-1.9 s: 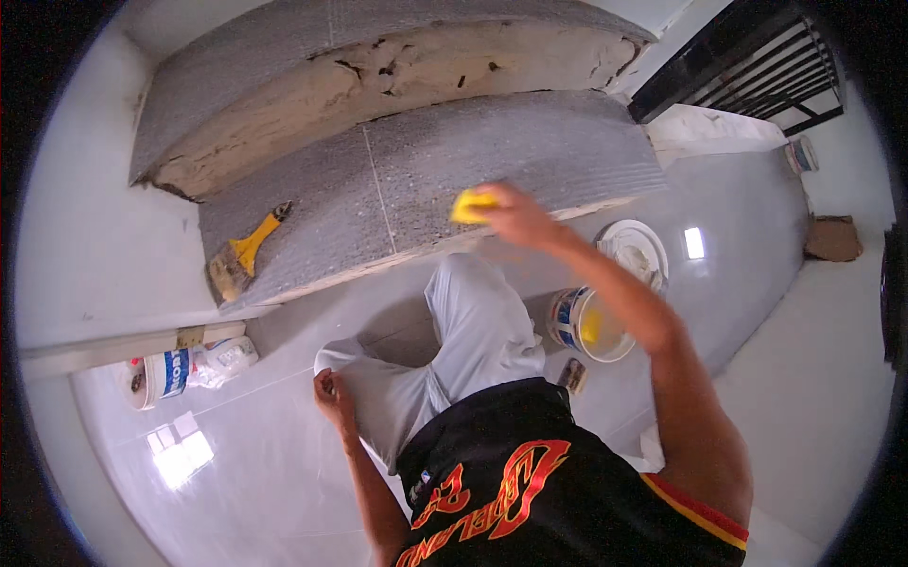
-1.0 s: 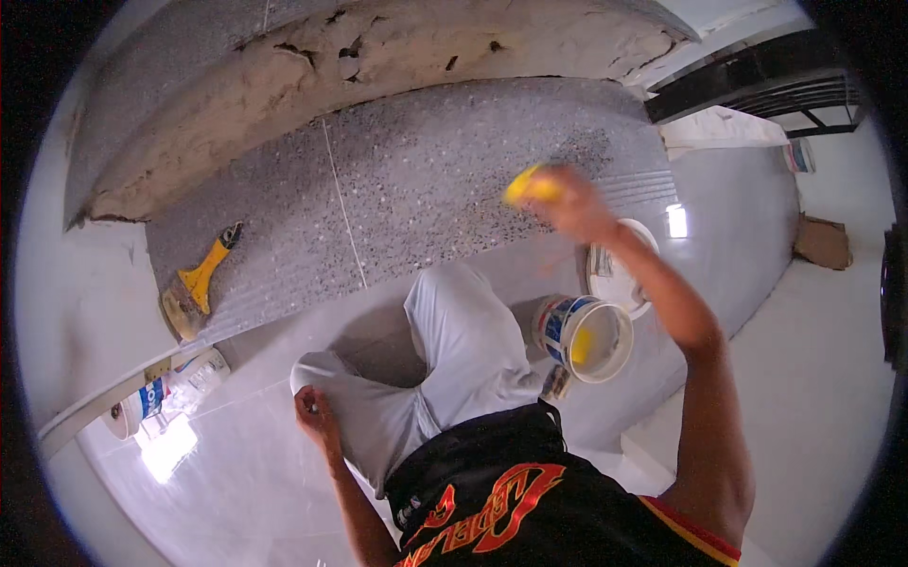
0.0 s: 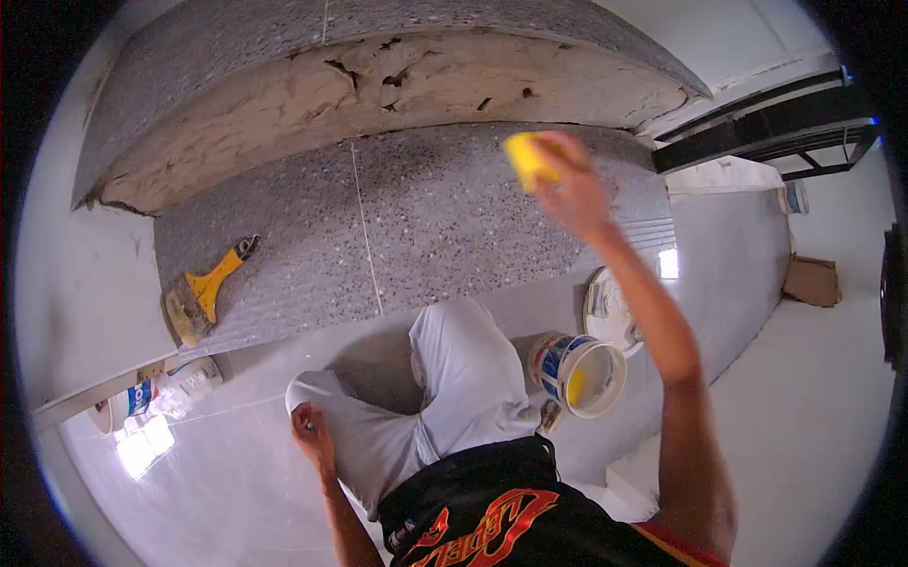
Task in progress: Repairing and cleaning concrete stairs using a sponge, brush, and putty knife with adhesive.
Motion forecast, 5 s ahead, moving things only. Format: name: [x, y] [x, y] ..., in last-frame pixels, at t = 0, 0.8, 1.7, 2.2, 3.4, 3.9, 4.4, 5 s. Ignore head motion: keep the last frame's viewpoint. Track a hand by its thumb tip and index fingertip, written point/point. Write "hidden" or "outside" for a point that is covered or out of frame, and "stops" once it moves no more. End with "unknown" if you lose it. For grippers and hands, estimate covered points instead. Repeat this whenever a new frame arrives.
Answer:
yellow sponge: [531, 160] [476, 153] [413, 160] [649, 168] [597, 366] stops
dark scraper with wooden grip: [548, 417] [548, 417] [548, 417] [548, 417] [535, 403] [647, 406] [446, 414] [627, 179]
left hand: [314, 407]/[309, 402] [314, 408]/[311, 402] [316, 407]/[312, 401] [309, 410]/[306, 408] [305, 401]/[299, 396] [337, 404]/[336, 398] [381, 409]/[385, 407] [319, 424]/[328, 431]
right hand: [534, 176]/[534, 141] [482, 170]/[479, 132] [416, 181]/[406, 149] [650, 179]/[652, 158] [533, 408]/[551, 414] [655, 407]/[647, 403] [483, 443]/[473, 419] [630, 186]/[628, 179]

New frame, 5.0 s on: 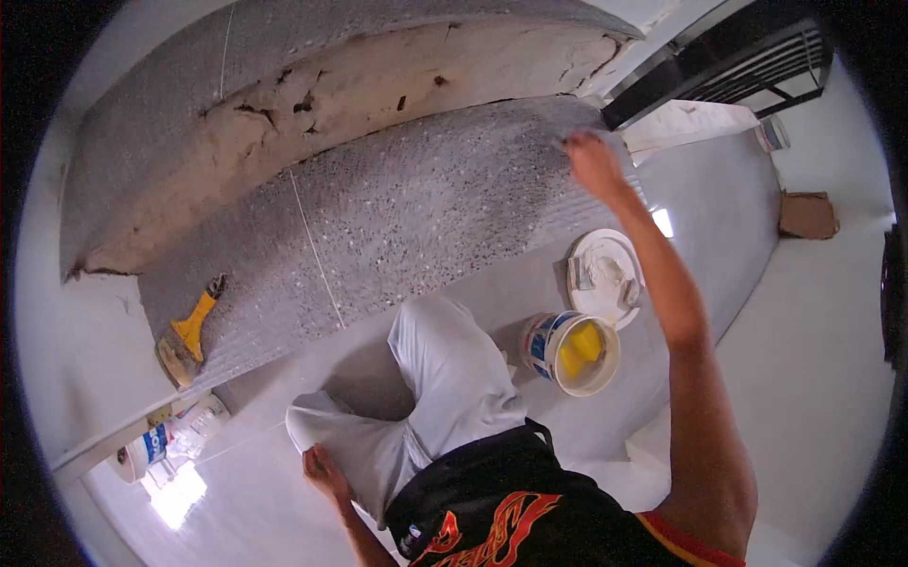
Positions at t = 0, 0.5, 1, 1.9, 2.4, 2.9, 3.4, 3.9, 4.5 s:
dark scraper with wooden grip: [570, 145] [567, 101] [577, 99] [462, 171] [426, 230] [376, 167] [324, 178] [364, 315] [313, 363]
left hand: [316, 445]/[327, 450] [310, 446]/[319, 452] [313, 443]/[324, 452] [312, 444]/[322, 449] [313, 445]/[322, 453] [315, 442]/[324, 453] [317, 446]/[325, 452] [318, 434]/[324, 433] [216, 335]/[179, 321]
right hand: [575, 151]/[572, 144] [581, 115]/[579, 109] [591, 124]/[596, 120] [500, 176]/[492, 163] [471, 202]/[466, 190] [425, 166]/[419, 154] [384, 172]/[378, 161] [418, 286]/[428, 280] [357, 337]/[364, 325]

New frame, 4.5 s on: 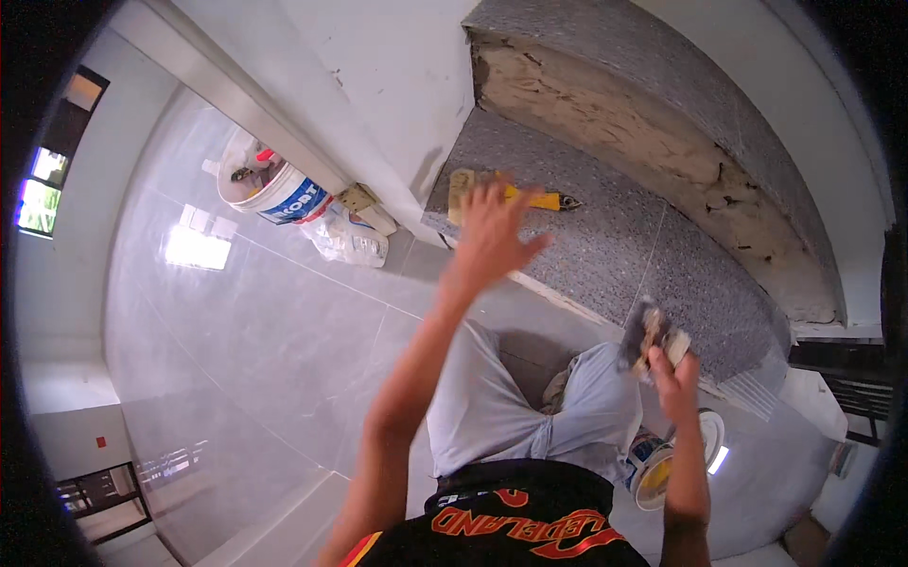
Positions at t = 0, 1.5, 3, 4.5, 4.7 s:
yellow-handled paintbrush: [508, 197] [454, 366] [449, 367] [464, 342] [461, 337]
dark scraper with wooden grip: [653, 337] [493, 127] [454, 224] [621, 452] [627, 471]
left hand: [547, 229]/[533, 185] [474, 383]/[450, 345] [466, 380]/[445, 346] [475, 364]/[458, 332] [471, 360]/[453, 329]
right hand: [654, 346]/[648, 342] [517, 144]/[525, 141] [483, 216]/[490, 206] [613, 471]/[625, 452] [621, 488]/[632, 470]

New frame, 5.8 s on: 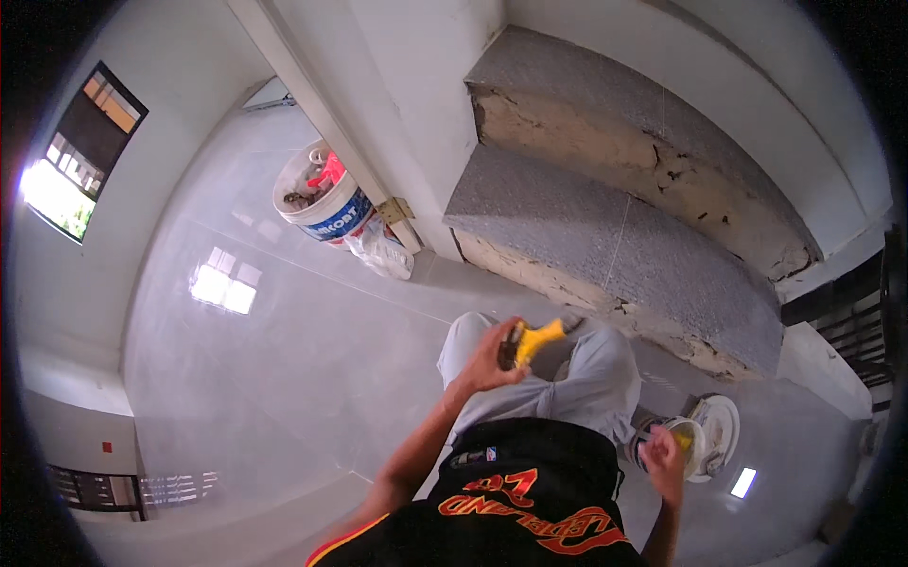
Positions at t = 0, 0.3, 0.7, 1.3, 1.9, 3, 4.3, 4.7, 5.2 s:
yellow-handled paintbrush: [529, 342] [552, 342] [516, 160] [495, 177] [497, 156] [606, 245] [569, 215] [546, 225] [553, 225]
left hand: [526, 363]/[515, 314] [533, 364]/[540, 299] [486, 346]/[472, 323] [484, 344]/[476, 329] [481, 344]/[474, 331] [514, 171]/[491, 151] [535, 330]/[540, 311] [473, 350]/[475, 350] [462, 338]/[462, 338]
right hand: [631, 454]/[644, 434] [549, 349]/[549, 312] [515, 161]/[515, 148] [495, 175]/[491, 167] [492, 159]/[491, 146] [614, 239]/[614, 230] [572, 204]/[569, 200] [544, 218]/[543, 213] [557, 224]/[558, 215]

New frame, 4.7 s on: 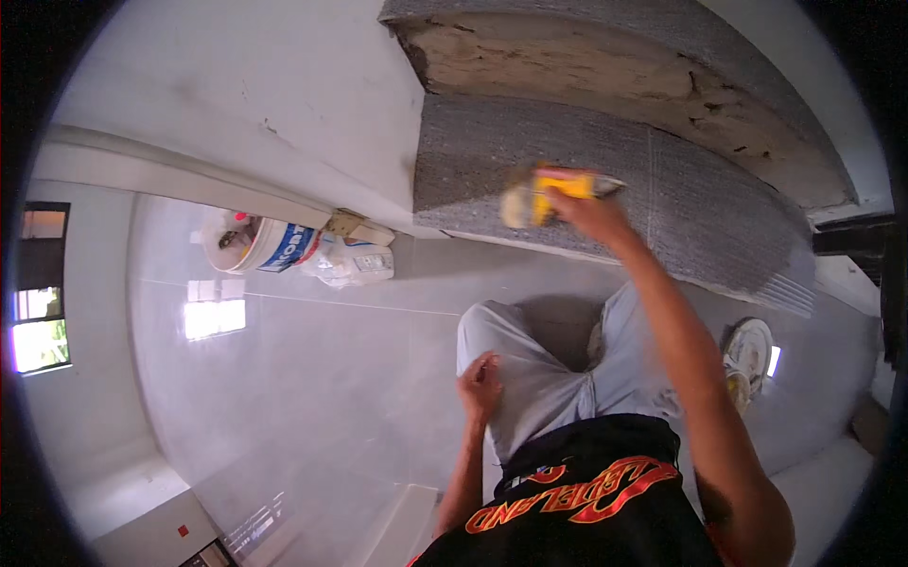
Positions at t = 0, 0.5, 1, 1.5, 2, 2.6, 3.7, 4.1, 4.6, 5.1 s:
yellow-handled paintbrush: [548, 193] [559, 196] [794, 253] [528, 315] [516, 312] stops
yellow plastic spreader: hidden hidden hidden hidden [718, 405] [681, 391] [703, 373] [691, 361] [710, 372] [719, 390]
left hand: [494, 359]/[496, 355] [477, 346]/[476, 344] [474, 345]/[464, 334] [462, 344]/[451, 333] [423, 341]/[410, 329] [405, 335]/[394, 323] [570, 330]/[567, 321] [670, 353]/[676, 348] [665, 362]/[674, 349] [688, 340]/[684, 332]
right hand: [545, 189]/[537, 176] [568, 199]/[562, 179] [784, 246]/[786, 232] [529, 313]/[528, 307] [621, 379]/[611, 361] [673, 394]/[669, 399] [698, 385]/[698, 385] [690, 378]/[689, 377] [699, 383]/[697, 381] [711, 399]/[711, 399]

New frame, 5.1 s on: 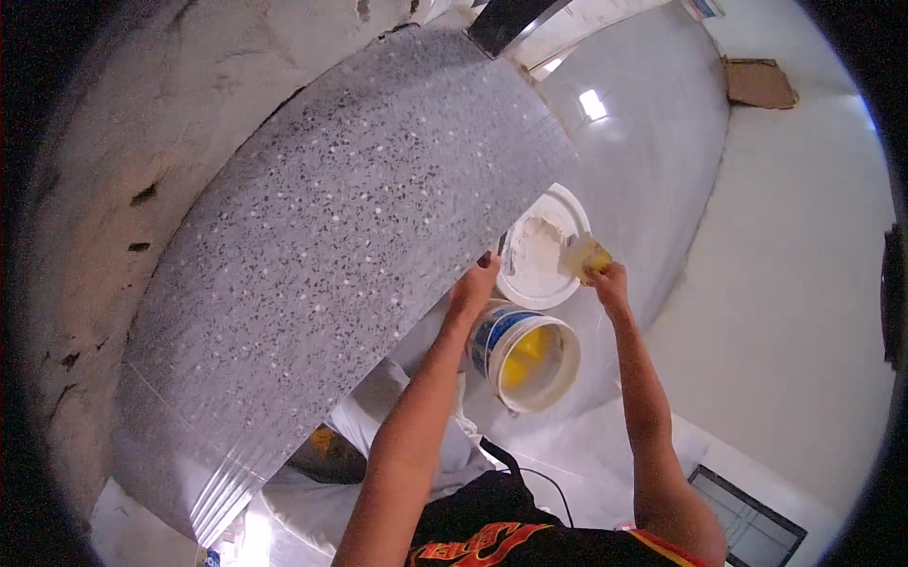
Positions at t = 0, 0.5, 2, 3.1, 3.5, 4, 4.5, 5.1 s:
yellow plastic spreader: [585, 257] [633, 352] outside outside outside outside outside outside
wide metal putty knife: [505, 255] [526, 376] outside outside outside outside outside outside
left hand: [494, 255]/[482, 249] [500, 346]/[505, 319] outside outside outside outside outside outside
right hand: [584, 267]/[584, 263] [621, 338]/[620, 323] outside/[484, 559] outside outside outside outside outside

